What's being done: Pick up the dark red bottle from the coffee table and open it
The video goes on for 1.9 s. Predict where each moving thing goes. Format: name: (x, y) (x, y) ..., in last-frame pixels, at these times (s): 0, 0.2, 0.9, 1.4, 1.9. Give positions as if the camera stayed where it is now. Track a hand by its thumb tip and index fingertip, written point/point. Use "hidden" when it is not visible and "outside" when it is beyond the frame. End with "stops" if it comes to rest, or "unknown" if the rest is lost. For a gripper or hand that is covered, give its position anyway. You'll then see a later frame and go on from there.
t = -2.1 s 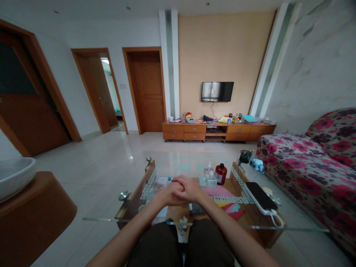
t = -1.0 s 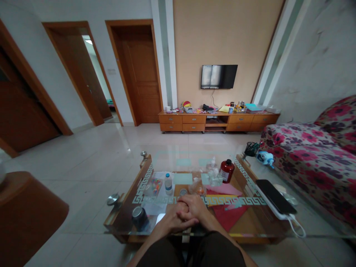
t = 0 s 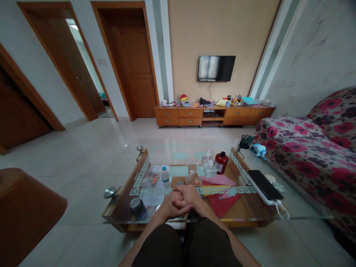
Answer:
left hand: (191, 207)/(186, 206) (190, 207)/(184, 206) (190, 201)/(188, 200) (192, 195)/(188, 193) (193, 189)/(186, 190)
right hand: (174, 201)/(175, 194) (174, 201)/(174, 193) (174, 195)/(172, 189) (177, 187)/(174, 183) (179, 181)/(177, 174)

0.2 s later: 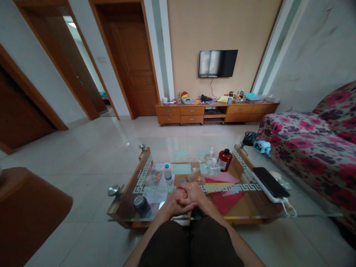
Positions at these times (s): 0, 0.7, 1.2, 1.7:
left hand: (195, 207)/(189, 205) (195, 200)/(192, 199) (196, 194)/(192, 192) (197, 188)/(190, 189)
right hand: (178, 200)/(178, 192) (178, 194)/(176, 188) (181, 186)/(178, 182) (183, 181)/(181, 173)

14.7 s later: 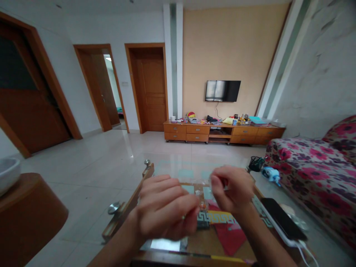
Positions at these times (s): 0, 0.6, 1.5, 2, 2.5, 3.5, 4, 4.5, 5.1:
dark red bottle: hidden (221, 180) (221, 180) (225, 183) (232, 178) (232, 180) (182, 186) (180, 196) (182, 195)
black bottle cap: hidden (227, 175) (227, 175) hidden hidden (235, 171) (183, 176) (185, 183) (198, 179)
left hand: (189, 217)/(192, 213) (192, 189)/(191, 192) (189, 208)/(188, 210) (180, 197)/(178, 201) (181, 198)/(179, 202) (181, 197)/(180, 201) (187, 210)/(187, 190) (182, 215)/(184, 201) (180, 211)/(182, 200)

